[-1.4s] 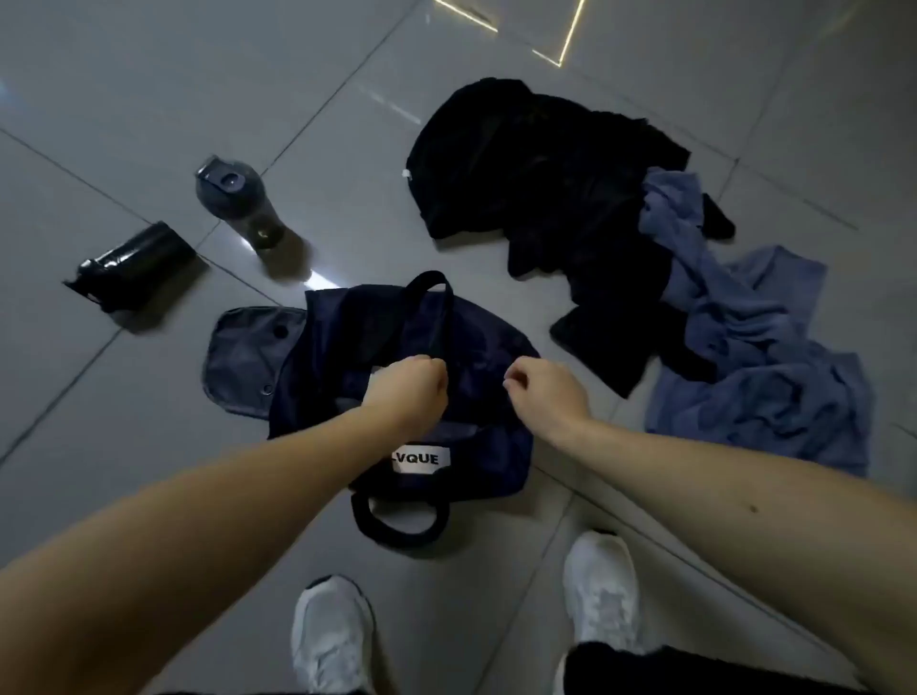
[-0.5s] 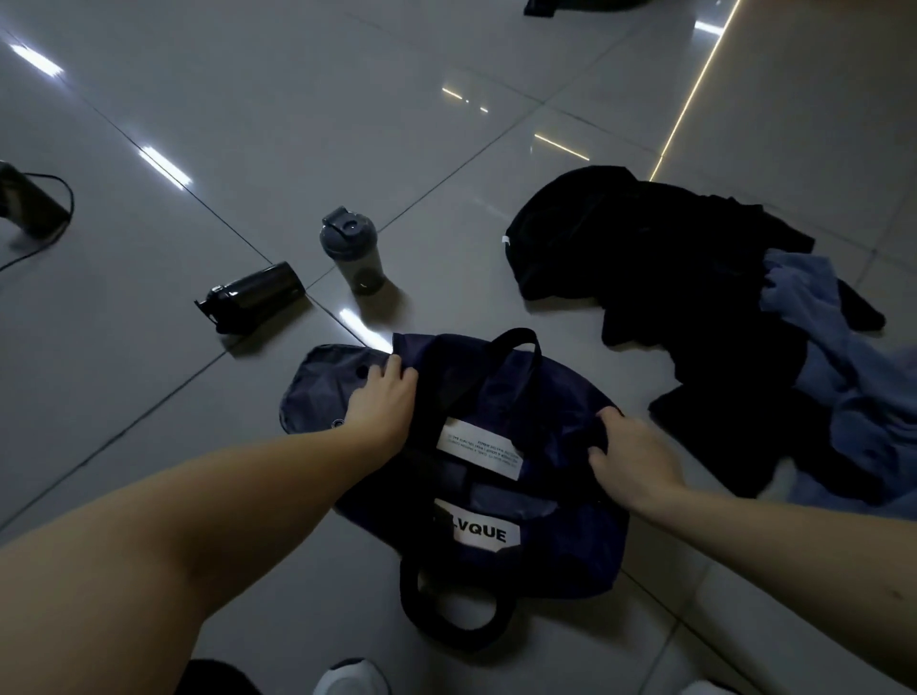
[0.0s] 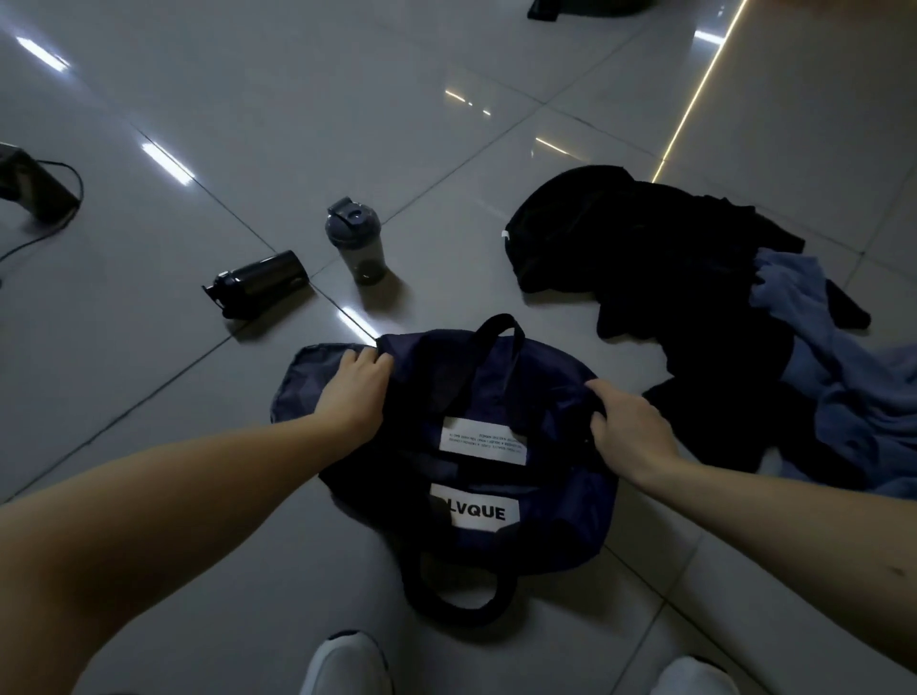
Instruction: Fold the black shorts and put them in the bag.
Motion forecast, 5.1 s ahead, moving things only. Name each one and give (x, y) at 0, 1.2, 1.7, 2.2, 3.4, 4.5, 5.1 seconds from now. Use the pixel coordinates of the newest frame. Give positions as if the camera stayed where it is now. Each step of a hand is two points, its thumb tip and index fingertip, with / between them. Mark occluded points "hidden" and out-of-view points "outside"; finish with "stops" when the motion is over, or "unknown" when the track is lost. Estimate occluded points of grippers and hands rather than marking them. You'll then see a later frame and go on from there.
navy duffel bag: (473, 451) (80, 597) (279, 634) stops
black shorts: (576, 232) (576, 232) (576, 232) (581, 232) (586, 247) (552, 429) (562, 437)
left hand: (370, 394)/(385, 374) (191, 460)/(190, 463) (493, 343)/(496, 339) (544, 284)/(552, 261) (548, 231)/(529, 236) (522, 525)/(539, 499) (537, 470)/(528, 462)
right hand: (599, 407)/(586, 380) (344, 365)/(332, 358) (615, 337)/(599, 321) (635, 291)/(637, 268) (640, 240)/(672, 214) (630, 505)/(635, 464) (662, 466)/(664, 476)

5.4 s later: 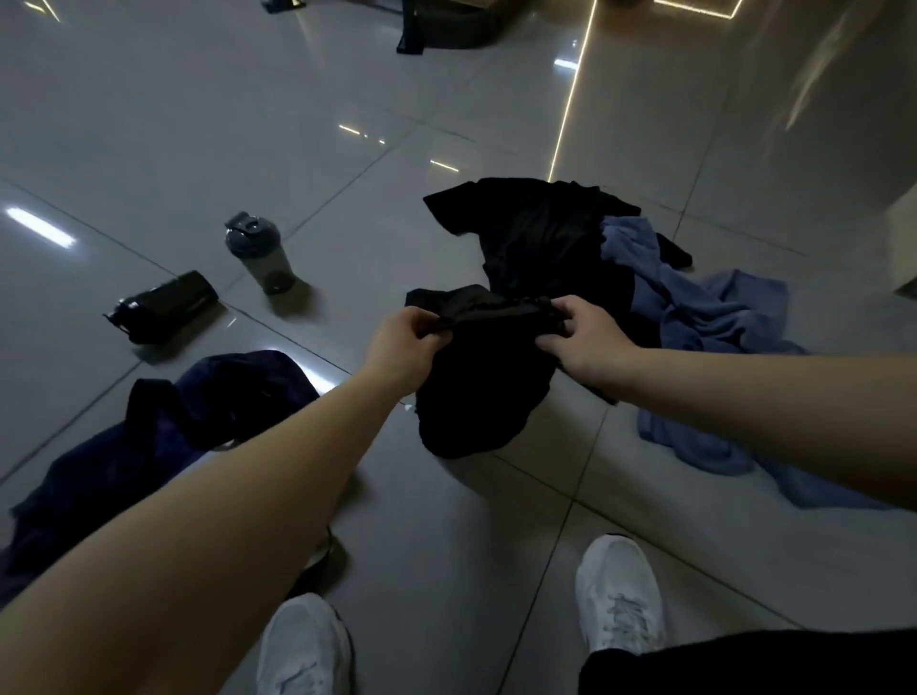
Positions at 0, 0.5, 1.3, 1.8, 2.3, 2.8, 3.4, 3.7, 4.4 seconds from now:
black shorts: (480, 370) (482, 384) (478, 385) (477, 392) (477, 397) (482, 402) (474, 432) (473, 427) (481, 408)
left hand: (447, 331)/(439, 320) (459, 359)/(461, 375) (453, 365)/(441, 367) (432, 345)/(418, 346) (463, 368)/(431, 363) (430, 370)/(426, 358) (429, 338)/(419, 343) (439, 345)/(429, 337) (440, 430)/(436, 435)
right hand: (535, 336)/(538, 312) (541, 321)/(533, 318) (513, 354)/(518, 328) (497, 347)/(498, 352) (489, 339)/(490, 346) (512, 344)/(514, 336) (457, 384)/(474, 350) (487, 352)/(493, 362) (523, 318)/(518, 343)

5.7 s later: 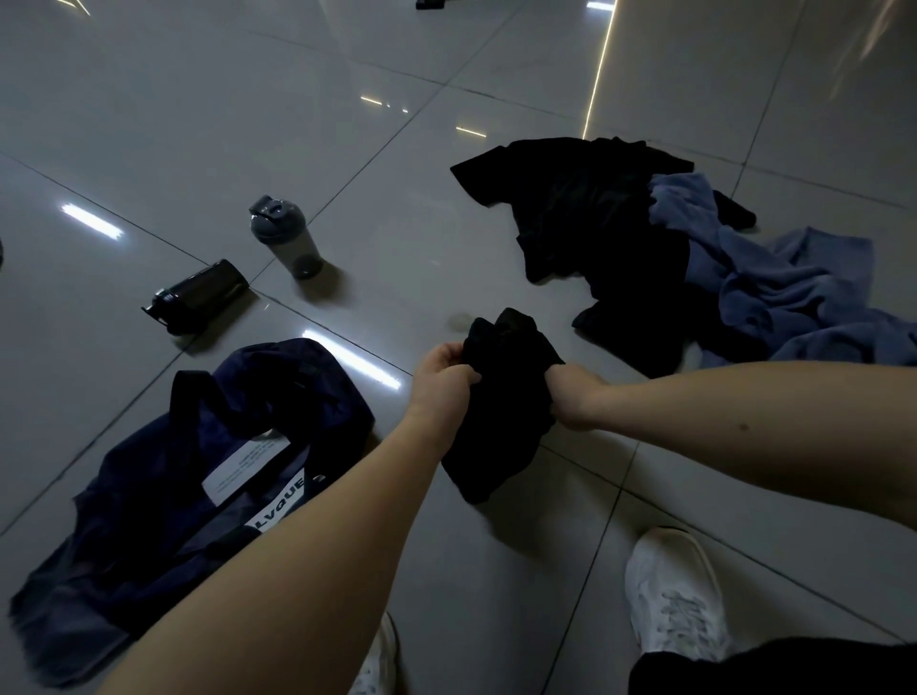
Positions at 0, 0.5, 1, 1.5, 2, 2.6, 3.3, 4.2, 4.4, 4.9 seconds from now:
black shorts: (502, 401) (492, 386) (508, 382) (514, 391) (497, 399) (514, 377) (504, 316) (462, 349) (476, 358) (493, 399)
left hand: (474, 385)/(480, 358) (434, 403)/(415, 358) (485, 377)/(471, 367) (471, 365)/(468, 373) (437, 328)/(439, 333) (421, 323)/(422, 344) (444, 304)/(440, 287) (432, 256)/(438, 278) (448, 263)/(438, 296) (481, 333)/(468, 323)
right hand: (558, 400)/(556, 405) (544, 326)/(537, 342) (543, 311)/(541, 315) (549, 312)/(547, 319) (539, 364)/(537, 356) (560, 335)/(557, 312) (584, 199)/(590, 223) (535, 285)/(521, 288) (531, 283)/(512, 276) (526, 274)/(498, 279)

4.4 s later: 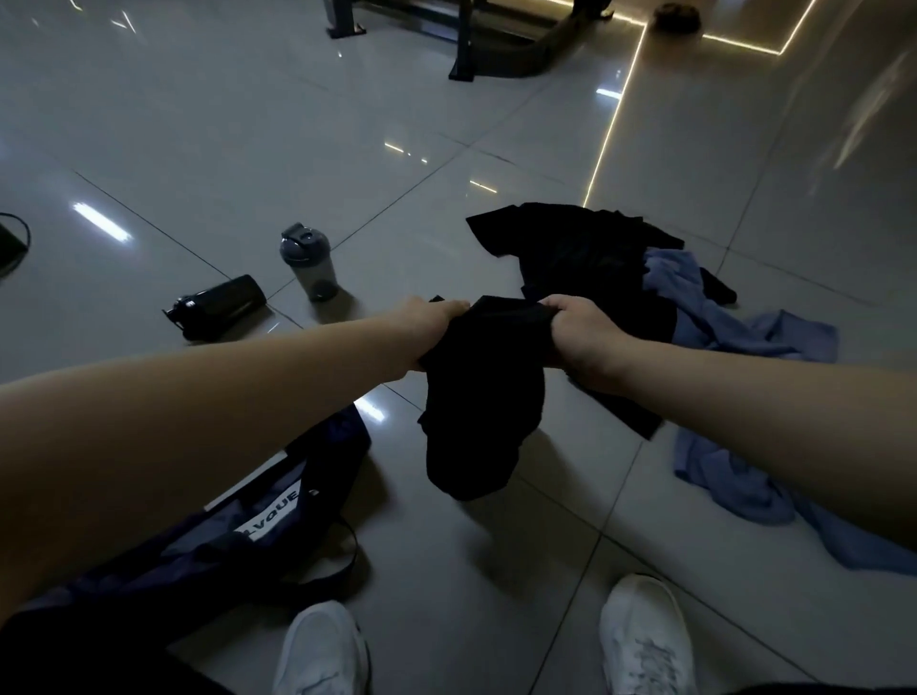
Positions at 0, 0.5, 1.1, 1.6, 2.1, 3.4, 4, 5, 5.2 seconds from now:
black shorts: (483, 390) (495, 429) (495, 422) (487, 445) (487, 437) (501, 447) (502, 431) (514, 424) (512, 430)
left hand: (468, 302)/(454, 330) (490, 368)/(479, 358) (470, 282)/(479, 291) (500, 368)/(491, 380) (454, 390)/(477, 358) (505, 370)/(507, 340) (452, 374)/(455, 378) (453, 374)/(468, 377) (480, 385)/(473, 395)
right hand: (538, 329)/(523, 320) (535, 320)/(511, 321) (558, 400)/(561, 397) (554, 364)/(545, 364) (525, 345)/(501, 356) (497, 361)/(501, 374) (521, 347)/(523, 345) (522, 325)/(509, 323) (532, 337)/(522, 322)

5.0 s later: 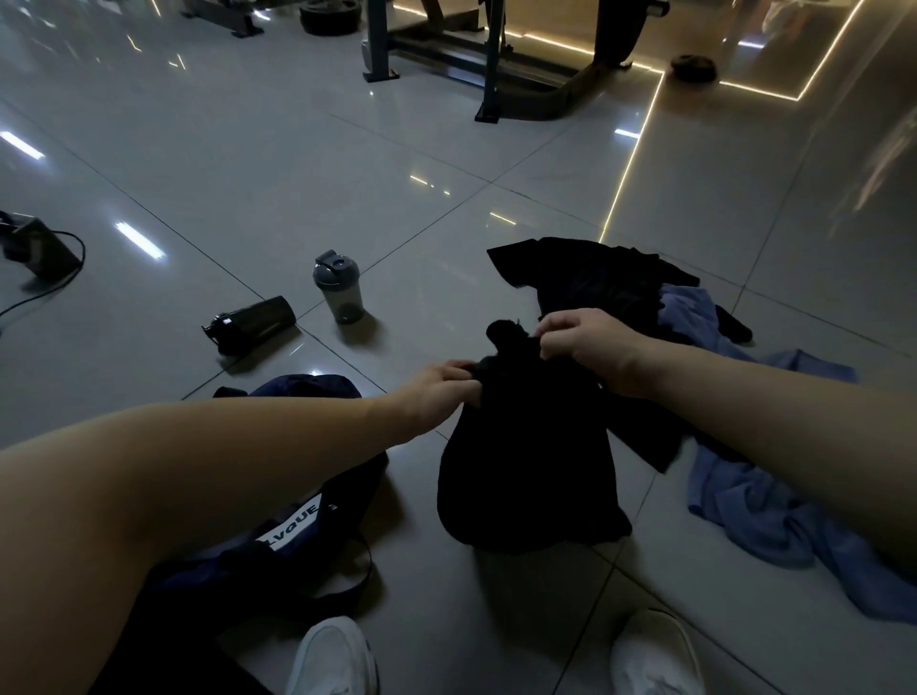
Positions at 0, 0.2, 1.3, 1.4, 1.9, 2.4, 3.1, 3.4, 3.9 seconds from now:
black shorts: (530, 447) (528, 453) (528, 419) (529, 419) (523, 391) (508, 386) (499, 395) (494, 398) (492, 382)
left hand: (474, 397)/(488, 401) (499, 409)/(492, 417) (529, 393)/(483, 345) (534, 390)/(488, 346) (515, 412)/(480, 340) (495, 398)/(436, 372) (402, 327)/(407, 340) (439, 305)/(420, 327) (465, 326)/(432, 333)
right hand: (542, 353)/(529, 351) (550, 365)/(541, 350) (540, 295)/(535, 300) (543, 293)/(535, 302) (553, 281)/(527, 286) (553, 277)/(527, 277) (595, 307)/(595, 308) (621, 337)/(627, 334) (585, 332)/(594, 339)

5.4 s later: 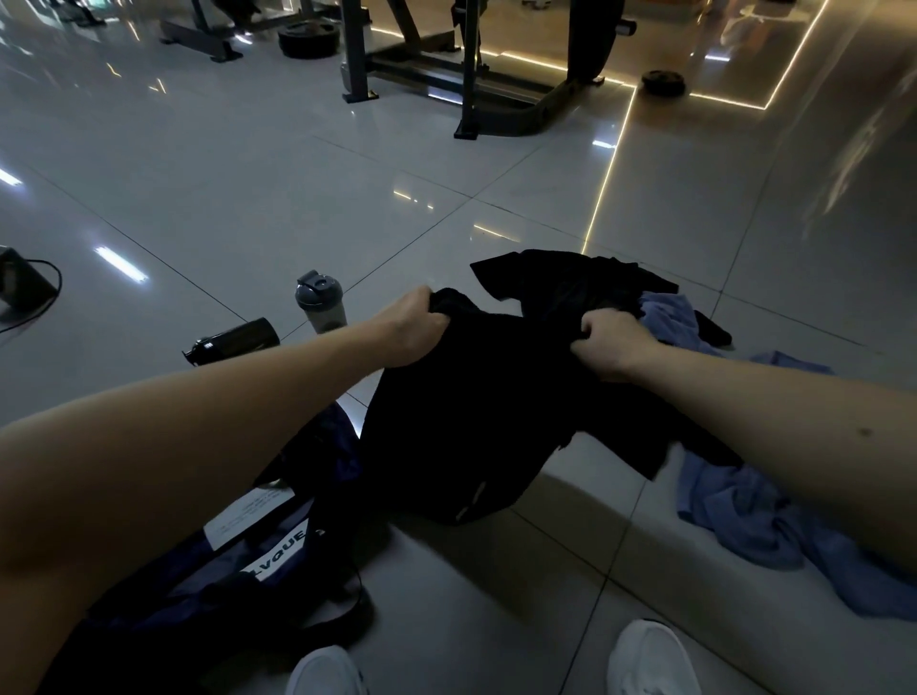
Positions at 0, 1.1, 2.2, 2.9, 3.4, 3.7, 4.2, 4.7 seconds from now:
black shorts: (473, 408) (502, 392) (482, 349) (478, 374) (474, 392) (485, 354) (508, 360) (482, 470)
left hand: (441, 316)/(436, 316) (476, 274)/(468, 271) (331, 250)/(355, 243) unknown
right hand: (576, 344)/(584, 350) (619, 309)/(621, 320) (678, 259)/(681, 270) unknown

